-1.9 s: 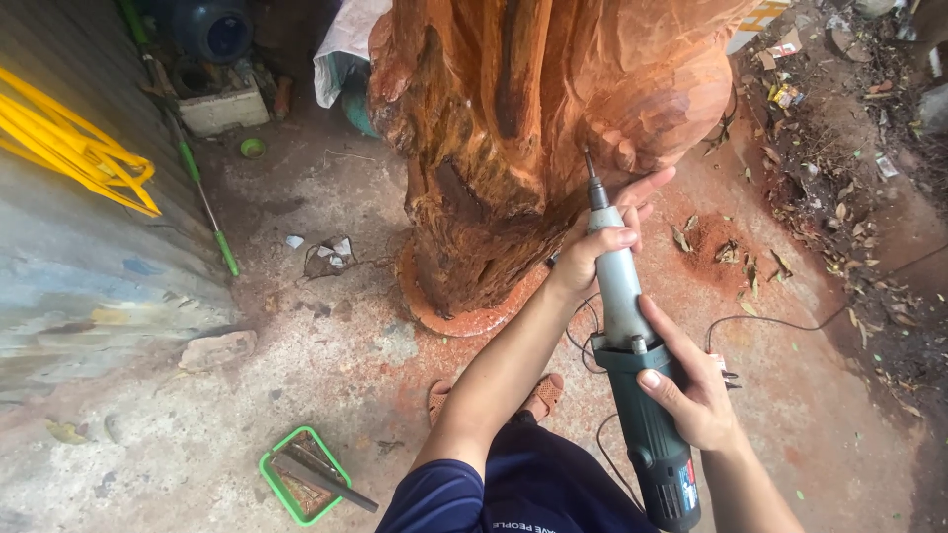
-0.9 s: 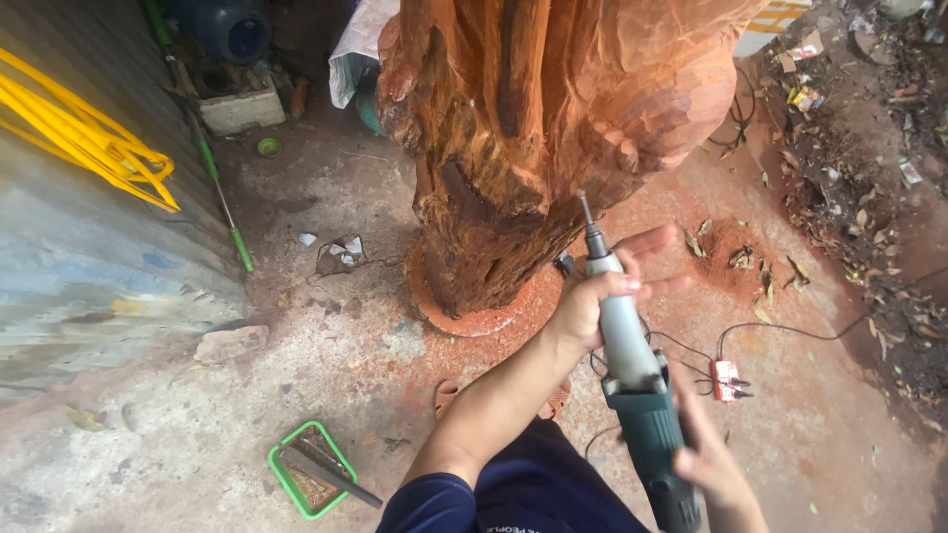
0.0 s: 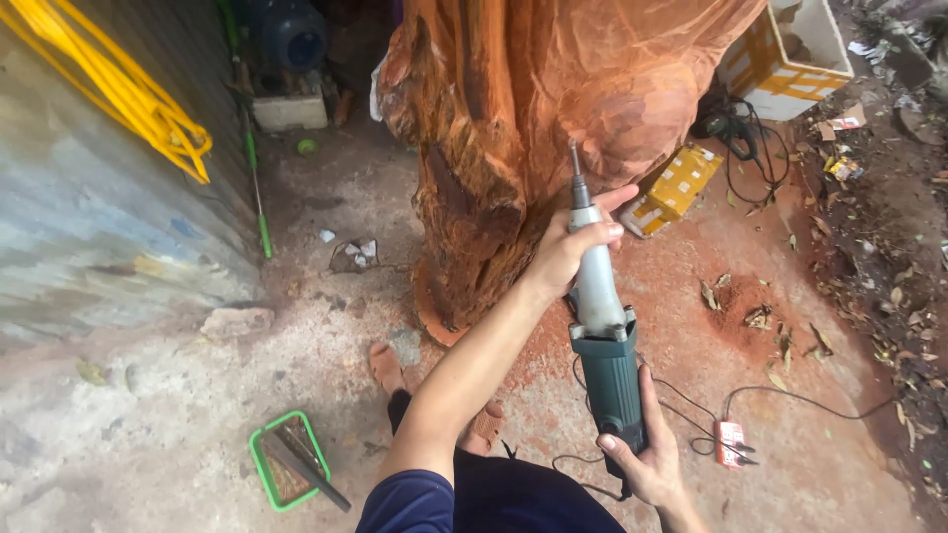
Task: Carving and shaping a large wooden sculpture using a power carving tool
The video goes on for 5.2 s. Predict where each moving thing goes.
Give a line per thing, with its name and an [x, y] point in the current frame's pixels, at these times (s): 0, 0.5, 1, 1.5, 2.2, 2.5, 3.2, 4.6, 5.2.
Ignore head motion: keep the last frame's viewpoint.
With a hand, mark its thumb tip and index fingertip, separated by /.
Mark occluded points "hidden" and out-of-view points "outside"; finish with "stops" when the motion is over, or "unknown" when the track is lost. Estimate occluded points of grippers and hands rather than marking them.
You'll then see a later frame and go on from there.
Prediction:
left hand: [618, 231]/[635, 205] [610, 229]/[630, 197] [609, 227]/[632, 200] [611, 230]/[607, 233] [615, 231]/[614, 239] [612, 228]/[629, 212] [616, 230]/[635, 190] [608, 232]/[632, 201] [618, 234]/[634, 191]

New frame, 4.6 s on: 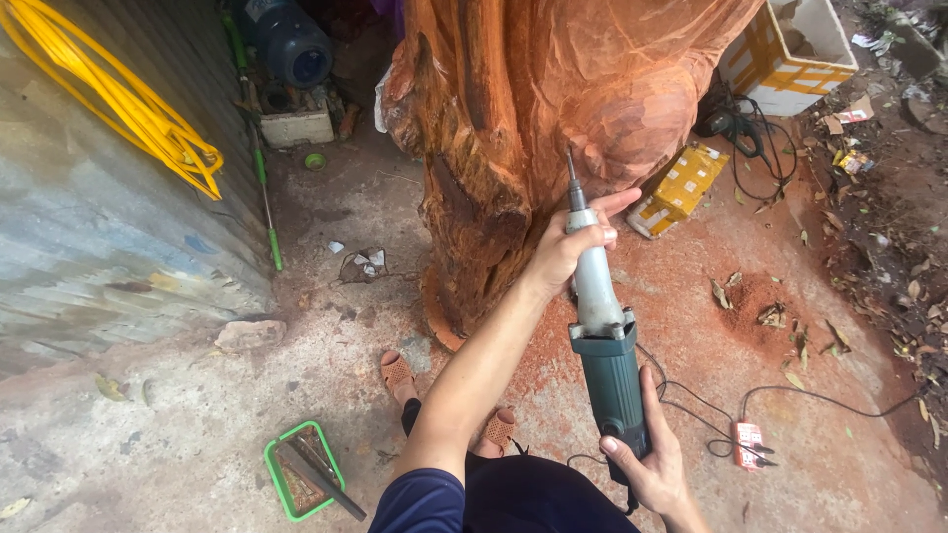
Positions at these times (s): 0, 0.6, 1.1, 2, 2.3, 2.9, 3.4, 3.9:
green and silver power carving grinder: [603, 333] [612, 339] [645, 342] [704, 330] [705, 328] [727, 320] [741, 309] [740, 309]
left hand: [611, 237]/[635, 205] [621, 238]/[636, 195] [632, 234]/[636, 194] [650, 219]/[662, 169] [653, 212]/[661, 167] [663, 217]/[676, 177] [668, 208]/[674, 171] [666, 207]/[674, 225]
right hand: [606, 441]/[649, 373] [613, 449]/[658, 379] [681, 488]/[711, 386] [776, 498]/[786, 389] [780, 507]/[795, 399] [821, 491]/[821, 379] [849, 474]/[840, 362] [847, 471]/[838, 359]

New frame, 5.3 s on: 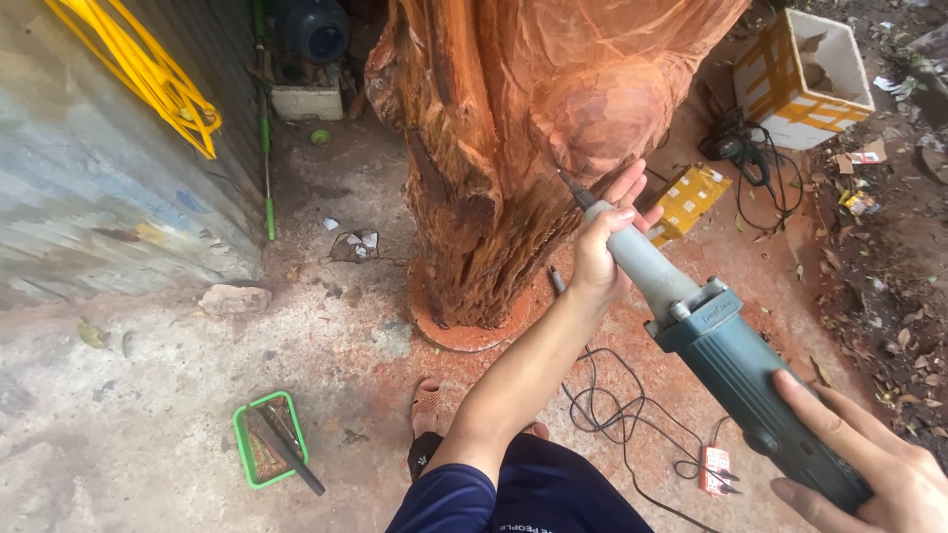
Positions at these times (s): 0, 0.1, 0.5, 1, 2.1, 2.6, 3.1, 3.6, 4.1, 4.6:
green and silver power carving grinder: [693, 317] [692, 314] [690, 316] [678, 311] [672, 315] [678, 314] [664, 330] [596, 309] [591, 307] [587, 308]
left hand: [629, 215]/[640, 231] [627, 211]/[639, 225] [625, 210]/[634, 231] [618, 212]/[627, 232] [614, 214]/[622, 232] [615, 215]/[625, 232] [629, 226]/[647, 178] [609, 226]/[612, 188] [608, 222]/[611, 188] [601, 228]/[594, 232]
right hand: [775, 483]/[776, 366] [774, 483]/[775, 368] [773, 485]/[775, 369] [755, 476]/[756, 362] [745, 481]/[750, 377] [750, 477]/[754, 371] [705, 467]/[727, 390] [591, 402]/[623, 339] [586, 396]/[612, 359] [581, 397]/[606, 355]

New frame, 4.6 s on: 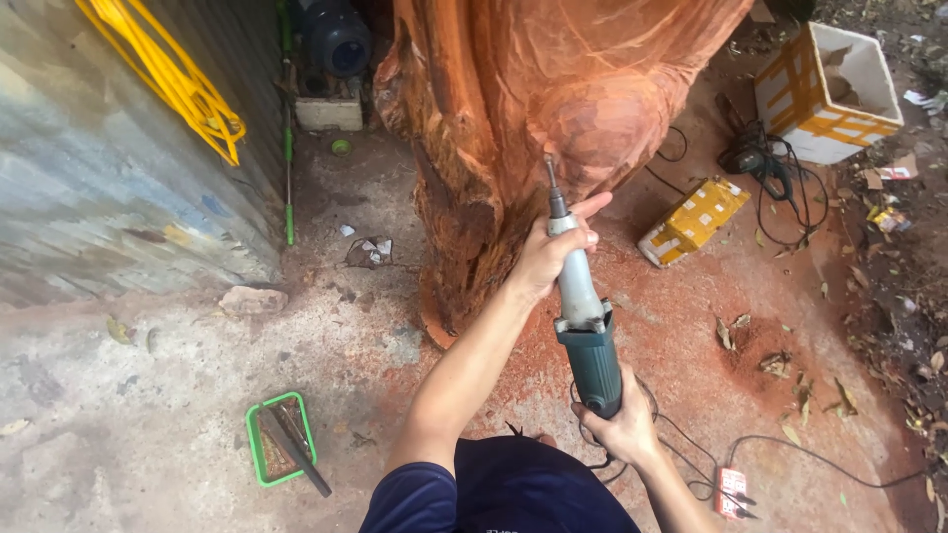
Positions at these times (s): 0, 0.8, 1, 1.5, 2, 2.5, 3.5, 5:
green and silver power carving grinder: [582, 317] [571, 317] [570, 314] [565, 308] [568, 312] [567, 312] [558, 371] [470, 318]
left hand: [594, 237]/[586, 242] [586, 236]/[570, 246] [591, 237]/[576, 246] [583, 237]/[573, 242] [586, 242]/[574, 247] [586, 242]/[572, 243] [594, 311]/[580, 283] [530, 264]/[519, 214]
right hand: [577, 407]/[605, 366] [561, 404]/[591, 363] [558, 402]/[592, 363] [556, 397]/[592, 355] [557, 401]/[591, 355] [554, 398]/[586, 358] [543, 457]/[547, 422] [402, 396]/[419, 377]

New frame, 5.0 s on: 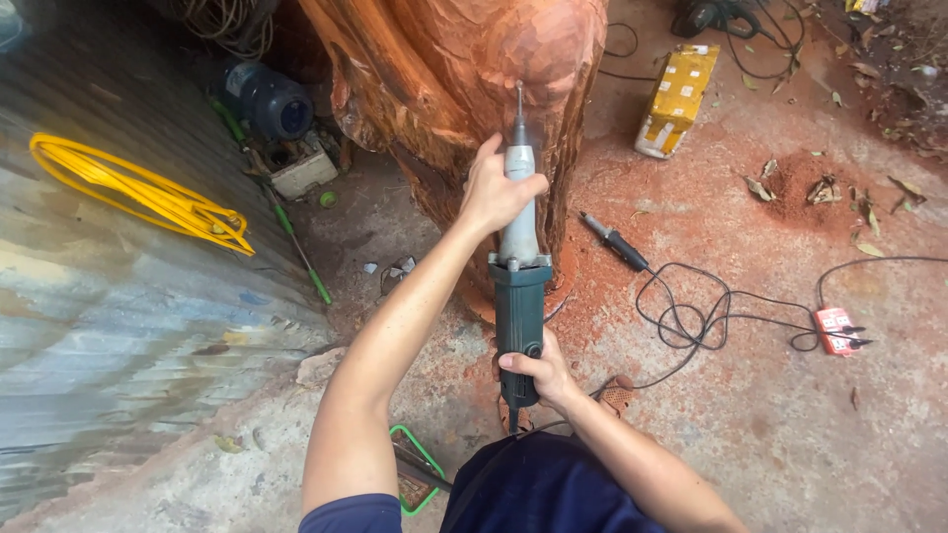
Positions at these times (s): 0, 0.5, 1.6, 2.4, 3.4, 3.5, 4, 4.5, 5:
left hand: [549, 192]/[517, 158] [558, 193]/[521, 161] [547, 192]/[502, 140] [551, 190]/[521, 164] [540, 201]/[520, 170] [538, 200]/[514, 159] [538, 198]/[509, 150] [550, 199]/[521, 177] [551, 196]/[526, 180]

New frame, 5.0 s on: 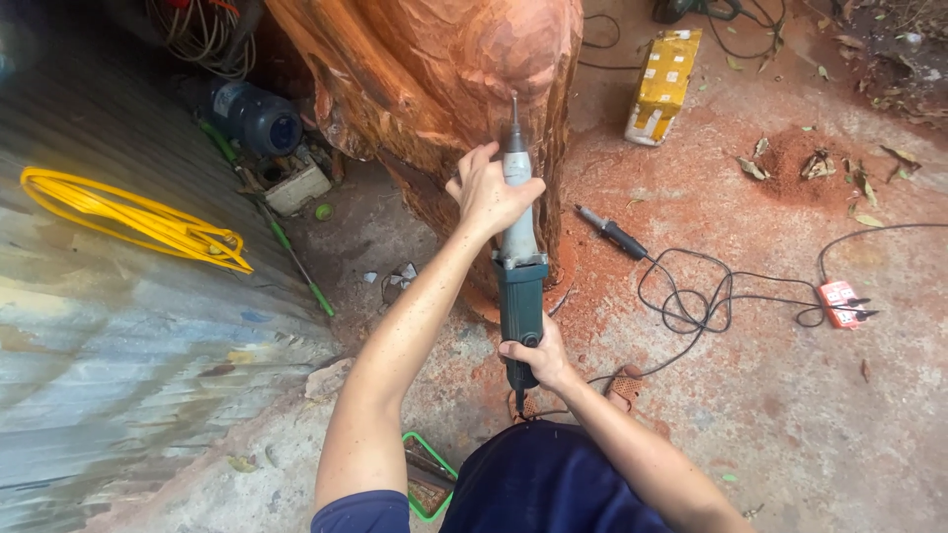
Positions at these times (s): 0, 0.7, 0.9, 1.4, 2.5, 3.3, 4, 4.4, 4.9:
green and silver power carving grinder: [520, 265] [519, 267] [519, 266] [558, 288] [600, 223] [604, 220] [598, 236] [605, 226] [631, 214]
left hand: [542, 188]/[517, 174] [542, 192]/[513, 176] [544, 190]/[513, 176] [590, 224]/[590, 201] [597, 144]/[580, 119] [602, 133]/[581, 114] [595, 153]/[563, 126] [598, 145]/[564, 127] [653, 129]/[617, 117]
right hand: [503, 343]/[515, 325] [500, 345]/[512, 328] [502, 343]/[513, 326] [529, 362]/[547, 338] [619, 306]/[625, 270] [622, 307]/[628, 268] [611, 317]/[607, 275] [619, 308]/[613, 265] [635, 306]/[634, 272]

